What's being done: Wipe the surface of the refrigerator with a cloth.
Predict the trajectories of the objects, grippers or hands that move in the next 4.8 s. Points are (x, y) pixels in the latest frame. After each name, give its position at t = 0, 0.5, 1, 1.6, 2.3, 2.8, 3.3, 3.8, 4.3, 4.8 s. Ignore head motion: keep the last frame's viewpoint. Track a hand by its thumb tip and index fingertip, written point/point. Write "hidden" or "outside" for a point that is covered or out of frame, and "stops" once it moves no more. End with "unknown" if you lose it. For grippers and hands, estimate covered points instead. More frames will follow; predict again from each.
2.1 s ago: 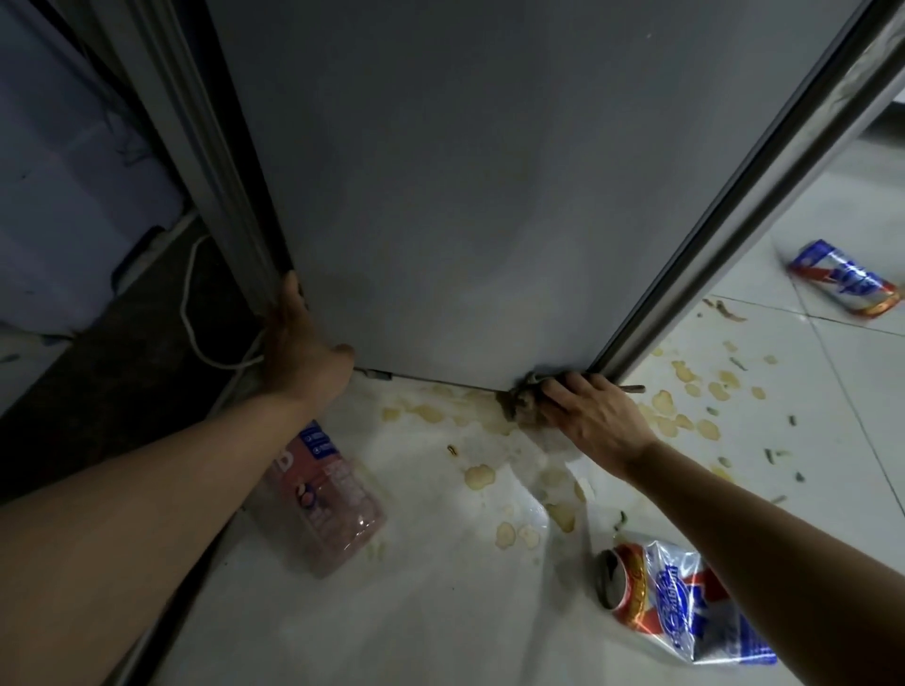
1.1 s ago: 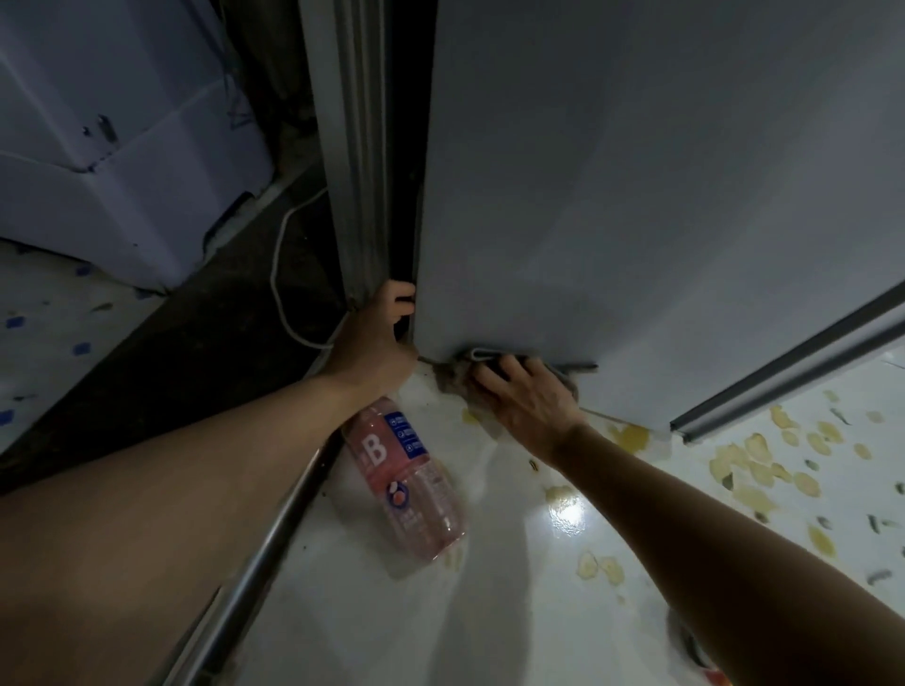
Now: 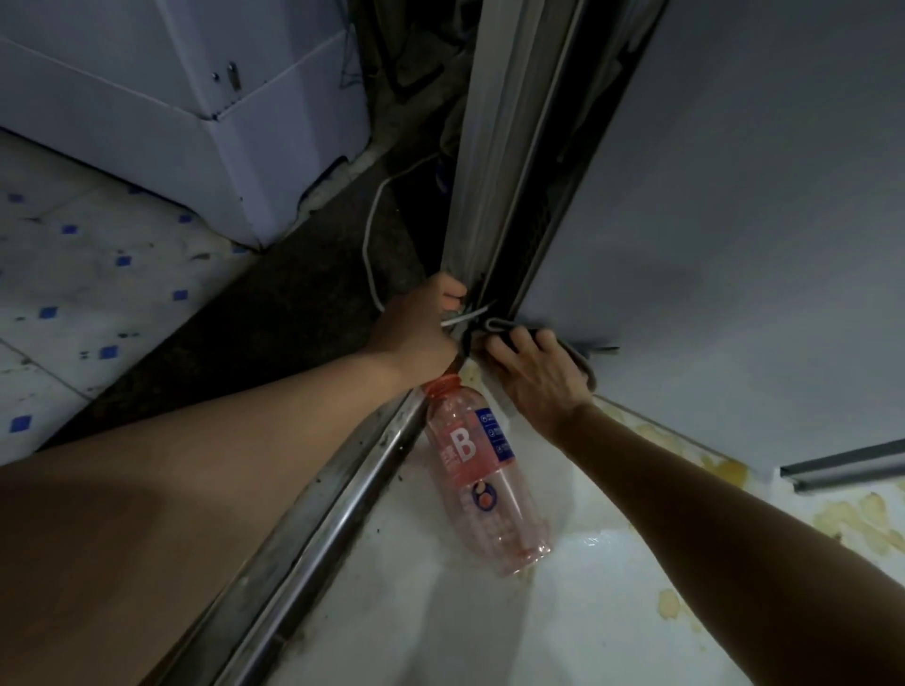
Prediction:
gray-brown cleaning cloth: (520, 345) (549, 357) (584, 383) (761, 471) (862, 489) outside outside hidden hidden hidden
left hand: (455, 338)/(463, 290) (509, 353)/(512, 275) (553, 360)/(530, 267) (608, 391)/(562, 298) (757, 422)/(691, 325) outside/(875, 255) outside unknown
right hand: (521, 378)/(470, 333) (527, 386)/(487, 349) (587, 438)/(554, 404) (753, 488)/(718, 438) (882, 531)/(858, 495) outside outside unknown

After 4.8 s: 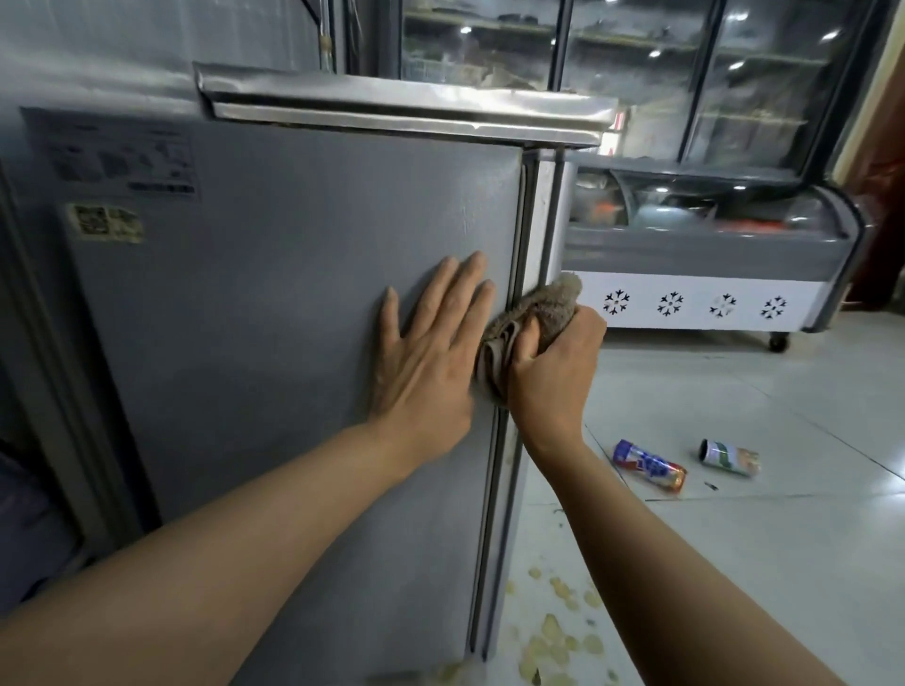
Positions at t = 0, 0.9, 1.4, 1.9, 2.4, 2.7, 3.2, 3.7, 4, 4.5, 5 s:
gray-brown cleaning cloth: (520, 328) (505, 528) (488, 625) (480, 678) (541, 673) (636, 530) outside outside outside (618, 30) (560, 60)
left hand: (455, 380)/(484, 278) (424, 565)/(469, 500) (424, 634)/(457, 578) (414, 653)/(450, 602) (403, 674)/(447, 574) (454, 516)/(487, 399) outside outside outside outside (707, 81)/(589, 25)
right hand: (535, 318)/(556, 310) (507, 526)/(521, 516) (494, 629)/(507, 623) (496, 671)/(512, 655) (546, 678)/(562, 656) (652, 542)/(657, 518) outside outside outside (628, 20)/(594, 34) (588, 72)/(538, 54)

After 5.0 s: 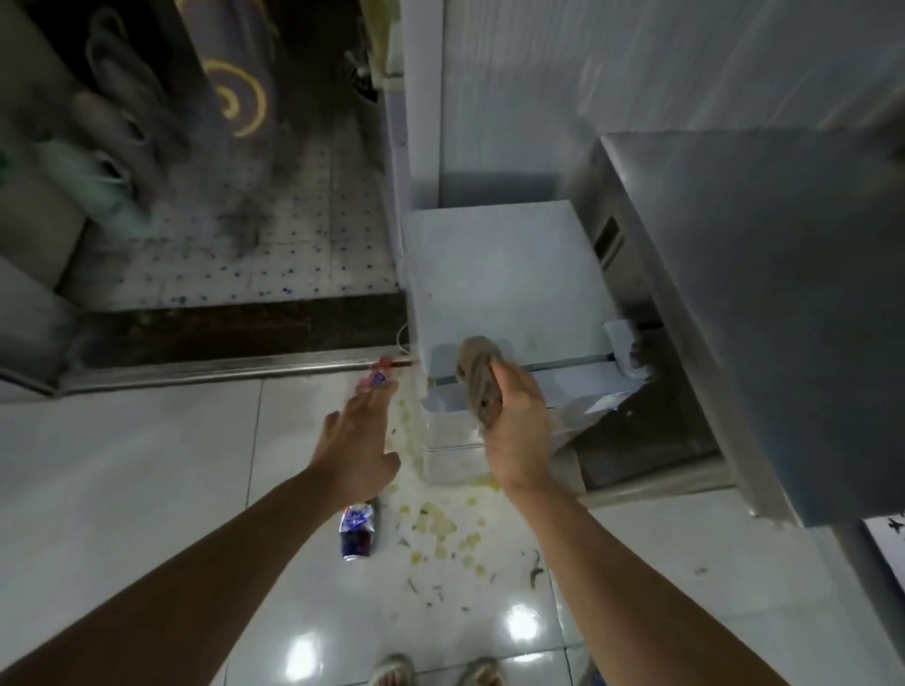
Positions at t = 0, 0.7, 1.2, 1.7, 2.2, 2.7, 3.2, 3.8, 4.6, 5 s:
gray-brown cleaning cloth: (479, 378) (494, 385) (526, 383) (595, 367) (617, 334) (625, 365) (621, 384) (597, 405) (542, 423) (522, 412)
left hand: (400, 451)/(398, 375) (425, 437)/(426, 370) (484, 438)/(494, 371) (487, 440)/(495, 373) (492, 443)/(494, 372) (492, 450)/(491, 378) (507, 433)/(492, 381) (512, 417)/(491, 384) (508, 417)/(494, 384) (455, 430)/(436, 394)
right hand: (482, 400)/(489, 362) (502, 421)/(498, 389) (518, 408)/(513, 384) (588, 387)/(600, 364) (600, 363)/(620, 322) (600, 403)/(634, 363) (589, 396)/(648, 374) (590, 407)/(618, 391) (522, 426)/(532, 428) (506, 410)/(525, 406)

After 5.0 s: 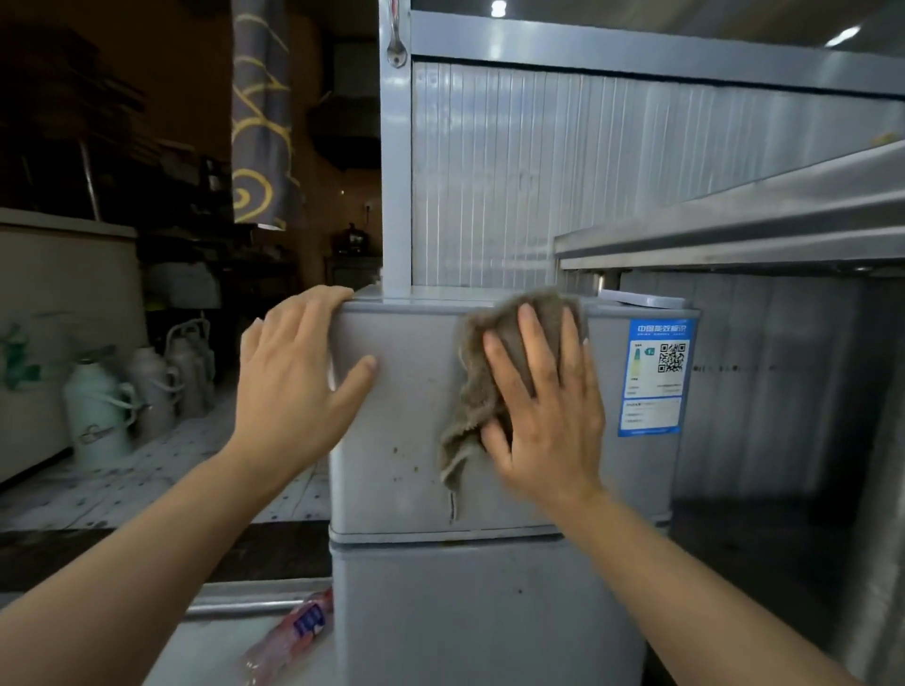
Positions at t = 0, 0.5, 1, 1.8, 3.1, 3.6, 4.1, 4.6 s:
gray-brown cleaning cloth: (502, 375) (445, 371) (394, 352) (344, 389) (498, 444) (635, 429) (640, 545) (567, 592)
left hand: (374, 356)/(350, 293) (360, 361)/(347, 278) (320, 436)/(296, 351) (264, 480)/(235, 407) (384, 490)/(327, 470) (384, 494)/(336, 479) (361, 537)/(337, 519) (359, 547)/(343, 560)
right hand: (480, 404)/(497, 319) (431, 400)/(444, 315) (383, 384)/(378, 302) (332, 429)/(325, 388) (504, 453)/(497, 400) (632, 433)/(681, 392) (609, 545)/(674, 507) (544, 584)/(580, 544)

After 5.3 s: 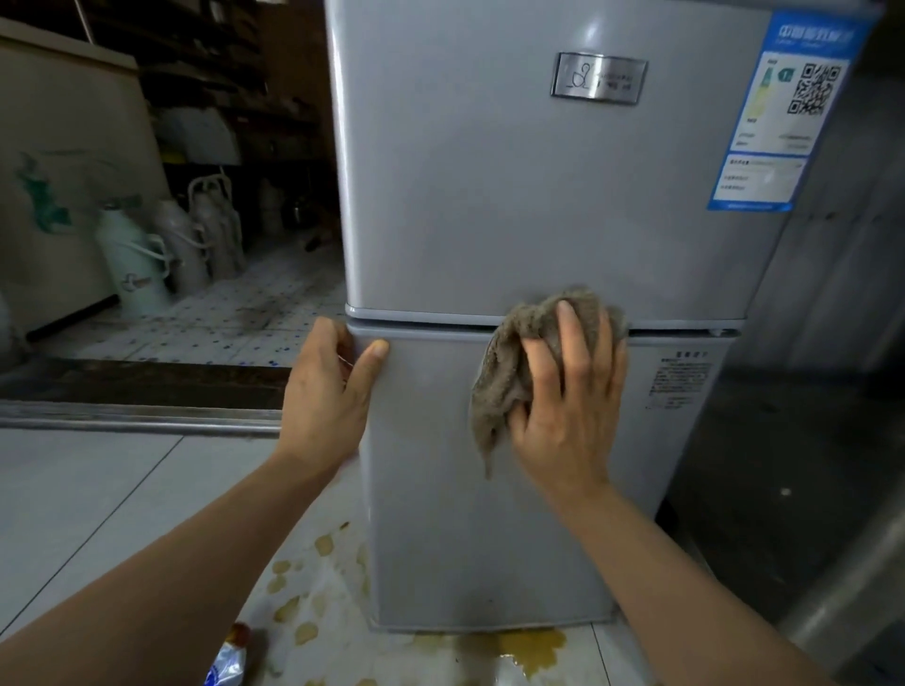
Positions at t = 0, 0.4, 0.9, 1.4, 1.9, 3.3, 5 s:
gray-brown cleaning cloth: (530, 361) (547, 365) (591, 376) (533, 375) (380, 377) (516, 469) (631, 519)
left hand: (379, 334)/(359, 352) (379, 333)/(359, 352) (382, 336)/(361, 354) (358, 422)/(368, 406) (303, 478)/(315, 427) (402, 459)/(361, 451) (403, 468)/(372, 458)
right hand: (512, 364)/(533, 325) (533, 372)/(557, 326) (583, 379)/(606, 339) (499, 384)/(513, 331) (366, 394)/(349, 359) (520, 477)/(501, 448) (603, 514)/(661, 483)

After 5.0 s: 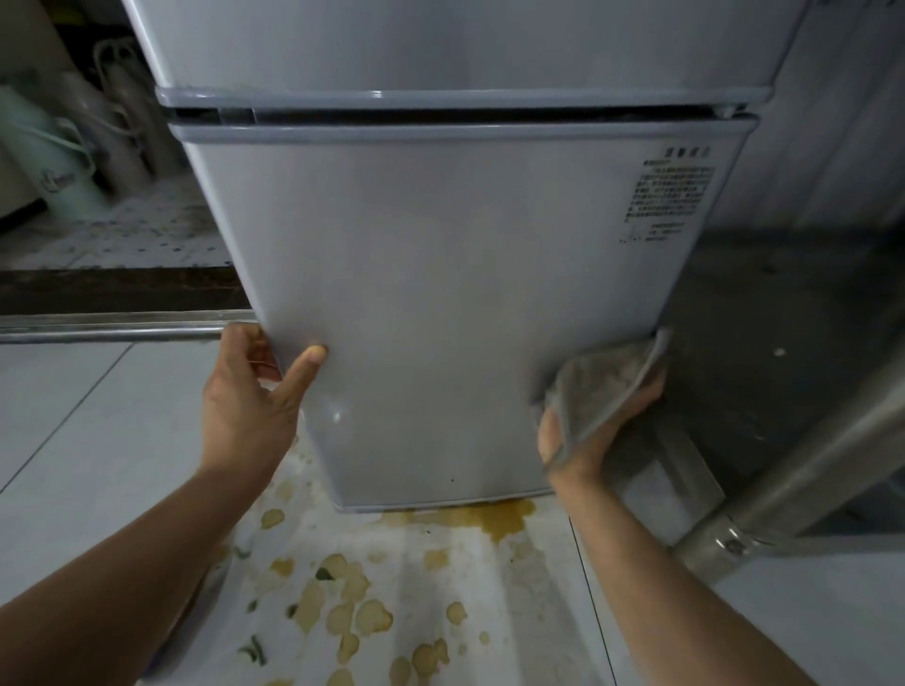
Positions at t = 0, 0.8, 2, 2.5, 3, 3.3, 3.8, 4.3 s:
gray-brown cleaning cloth: (601, 389) (476, 356) (310, 353) (359, 476) (363, 428) (424, 485) (479, 479) (501, 451)
left hand: (320, 344)/(284, 336) (322, 399)/(307, 395) (252, 491)/(268, 440) (244, 517)/(261, 474) (291, 501)/(310, 454) (327, 484)/(318, 450) (368, 456)/(321, 450) (364, 458)/(319, 446)
right hand: (571, 386)/(637, 346) (451, 371)/(456, 325) (289, 376)/(270, 345) (348, 499)/(322, 475) (377, 433)/(328, 425) (426, 501)/(375, 501) (493, 485)/(436, 493) (519, 465)/(461, 459)

